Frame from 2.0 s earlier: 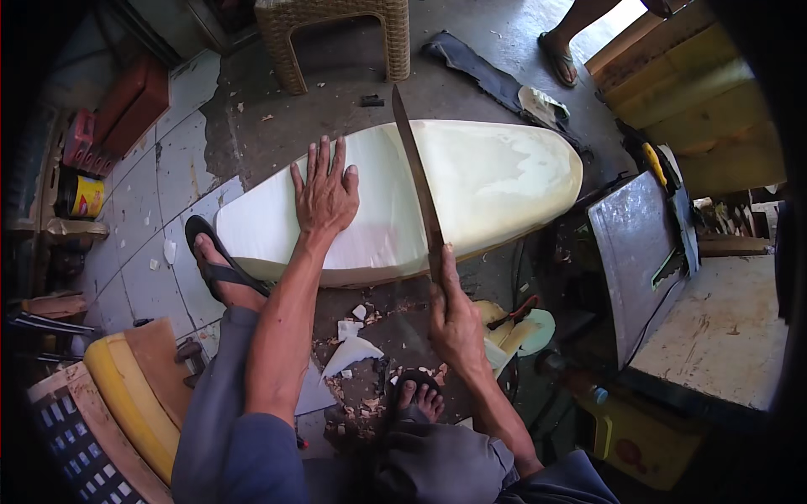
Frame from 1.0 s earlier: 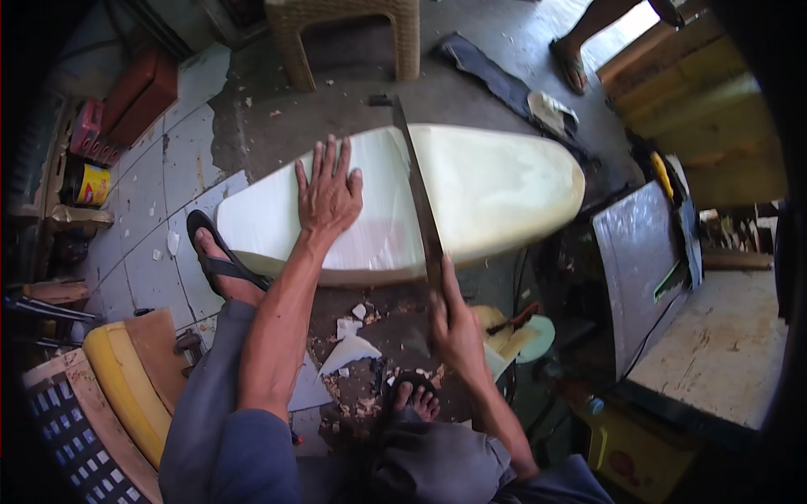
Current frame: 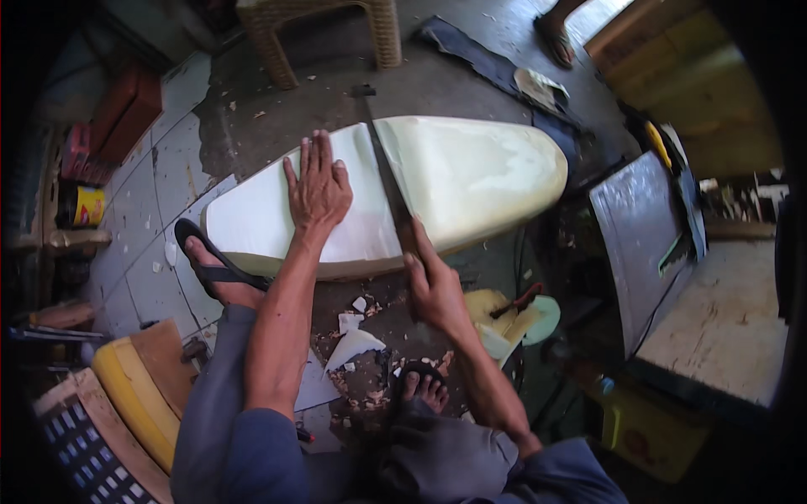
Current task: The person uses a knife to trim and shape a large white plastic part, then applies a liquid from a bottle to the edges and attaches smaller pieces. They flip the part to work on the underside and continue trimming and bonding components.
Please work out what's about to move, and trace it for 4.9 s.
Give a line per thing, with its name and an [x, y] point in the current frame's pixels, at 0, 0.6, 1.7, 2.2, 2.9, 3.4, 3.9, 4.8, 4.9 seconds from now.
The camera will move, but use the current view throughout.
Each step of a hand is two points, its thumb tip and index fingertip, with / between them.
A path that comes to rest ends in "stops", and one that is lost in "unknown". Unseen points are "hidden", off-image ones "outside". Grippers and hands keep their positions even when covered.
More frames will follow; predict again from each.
large white foam seat: [385, 195] [416, 190] [333, 169] [261, 275] outside outside outside outside outside
long knife with wooden handle: [397, 208] [521, 265] [505, 293] [571, 268] [696, 482] outside outside outside outside
left hand: [337, 164]/[322, 133] [448, 179]/[436, 125] [455, 179]/[473, 144] [411, 227]/[433, 149] outside outside outside outside outside
right hand: [412, 267]/[421, 224] [494, 365]/[517, 343] [487, 390]/[513, 366] [531, 379]/[553, 350] [513, 497]/[541, 475] outside outside outside outside

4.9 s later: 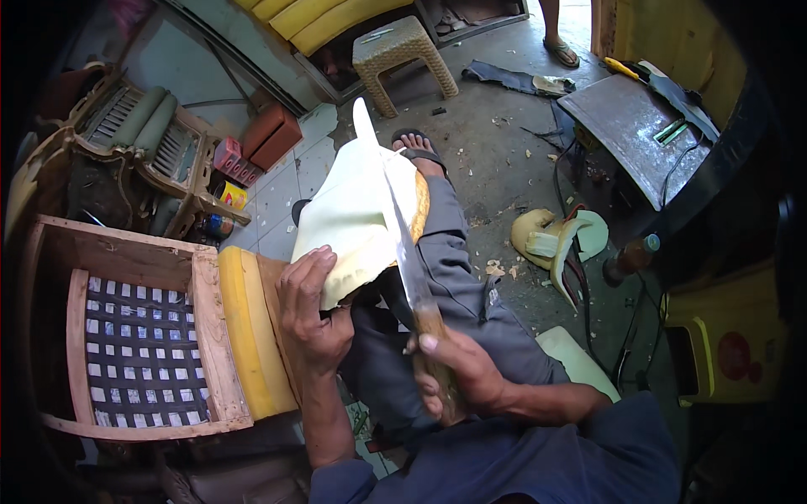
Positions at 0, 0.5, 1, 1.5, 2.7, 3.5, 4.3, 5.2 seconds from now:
large white foam seat: [359, 220] [353, 228] [358, 221] [357, 224] [358, 218] [369, 208] [375, 205] [377, 201]
long knife with wooden handle: [406, 258] [398, 258] [410, 250] [405, 259] [389, 241] [418, 230] [434, 227] [444, 240]
left hand: [343, 287]/[330, 254] [344, 291]/[335, 258] [344, 289]/[333, 257] [339, 295]/[333, 262] [340, 291]/[322, 250] [385, 282]/[361, 235] [391, 266]/[377, 220] [405, 274]/[381, 210]
right hand: [423, 338]/[408, 349] [414, 358]/[405, 356] [424, 328]/[415, 335] [422, 361]/[408, 347] [421, 386]/[414, 355] [429, 382]/[436, 354] [439, 379]/[447, 354] [444, 380]/[456, 353]

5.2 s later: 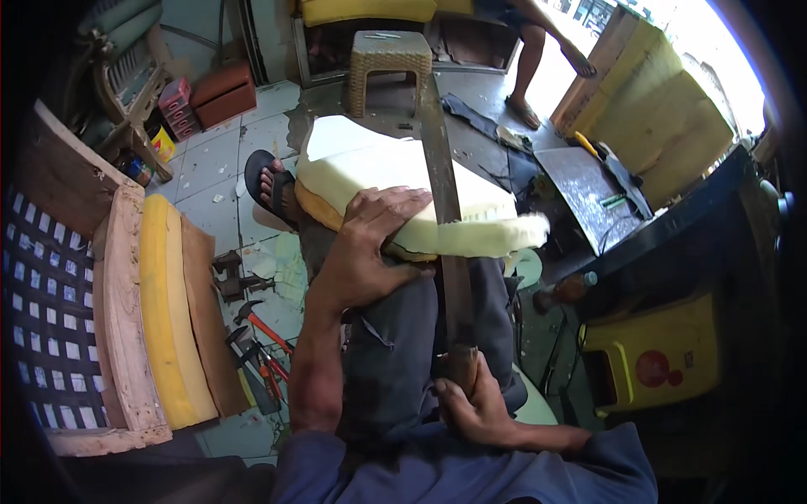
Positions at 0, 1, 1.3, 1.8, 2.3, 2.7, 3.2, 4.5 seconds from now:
large white foam seat: [397, 183] [413, 190] [379, 186] [369, 187] [374, 180] stops
long knife with wooden handle: [450, 239] [409, 249] [410, 243] [482, 207] [475, 204] stops
glue bottle with blue cap: [565, 291] [565, 291] [565, 291] [565, 291] [565, 291] [565, 291] [565, 291] [374, 343]
ridged foam strip: [489, 236] [493, 243] [452, 268] [389, 305] [389, 305] [389, 305] hidden hidden
left hand: [423, 262]/[425, 190] [336, 220]/[316, 152] [280, 203]/[279, 154] [355, 275]/[346, 210] [331, 263]/[349, 221] [335, 270]/[353, 232] [254, 271]/[221, 236] [457, 361]/[417, 287]
right hand: [440, 378]/[448, 351] [420, 383]/[432, 352] [437, 383]/[444, 351] [486, 287]/[492, 274] [406, 268]/[402, 200] [413, 260]/[391, 223] [483, 275]/[494, 265] [478, 325]/[480, 268]

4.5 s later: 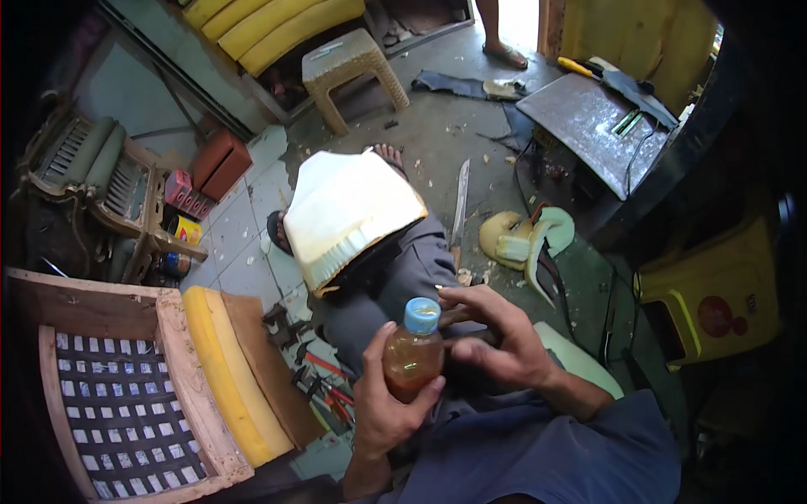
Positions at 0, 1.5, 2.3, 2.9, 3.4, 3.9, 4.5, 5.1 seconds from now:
large white foam seat: [351, 217] [351, 217] [351, 217] [343, 208] [332, 212] [316, 216] [328, 218] [335, 215]
glue bottle with blue cap: [414, 355] [391, 375] [320, 342] hidden hidden hidden hidden hidden
left hand: [451, 385]/[391, 326] [388, 391]/[339, 371] [294, 330]/[283, 344] [369, 265]/[358, 225] [359, 259]/[358, 235] [344, 250]/[357, 232] stops
right hand: [452, 356]/[445, 294] [380, 372]/[352, 349] [570, 143]/[556, 85] [464, 274]/[423, 223] [419, 292]/[365, 279] [373, 312]/[336, 305] [421, 278]/[378, 269] [476, 266]/[438, 243]

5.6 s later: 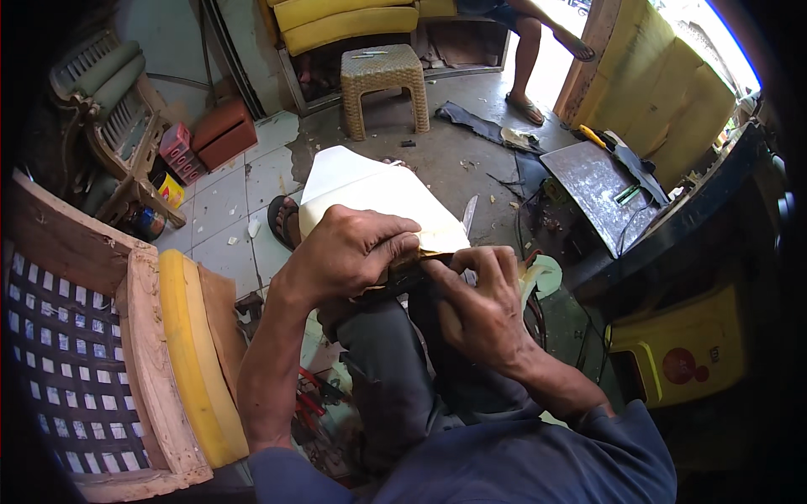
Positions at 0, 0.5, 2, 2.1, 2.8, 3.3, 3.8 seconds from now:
large white foam seat: [378, 208] [375, 207] [359, 231] [359, 231] [365, 217] [372, 222] [377, 222]
left hand: [408, 241]/[413, 227] [405, 242]/[412, 229] [263, 276]/[269, 266] [270, 313]/[272, 307] [417, 315]/[396, 243] [397, 302]/[375, 241] [400, 316]/[373, 247]
right hand: [446, 296]/[434, 264] [452, 288]/[424, 268] [538, 241]/[497, 234] [539, 254]/[509, 226] [444, 297]/[427, 235] [439, 307]/[438, 280] [445, 306]/[439, 278]

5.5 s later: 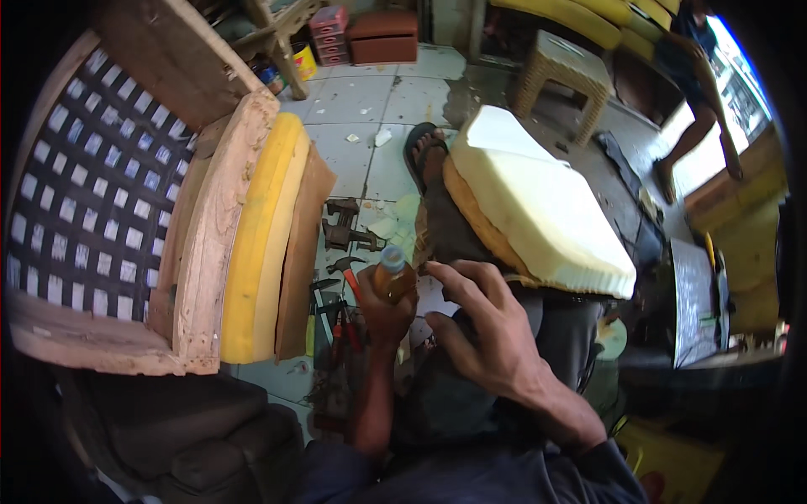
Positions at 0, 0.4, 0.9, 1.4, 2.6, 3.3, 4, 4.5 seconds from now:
glue bottle with blue cap: [392, 280] [338, 314] [362, 282] [356, 312] [440, 355] [427, 335] [370, 300] [390, 292]
small pale foam piece: [593, 327] [593, 327] [591, 322] [608, 342] [558, 363] [498, 440] [721, 343] [685, 349]
left hand: [403, 287]/[377, 265] [358, 328]/[346, 305] [384, 300]/[372, 271] [377, 330]/[364, 287] [443, 360]/[435, 329] [430, 339]/[412, 320] [369, 282]/[350, 272] [354, 288]/[360, 289]
right hand: [439, 329]/[436, 271] [647, 293]/[667, 276] [574, 329]/[587, 319] [593, 346]/[592, 331] [521, 369]/[523, 333] [508, 417]/[481, 390] [718, 335]/[716, 278] [687, 337]/[684, 294]

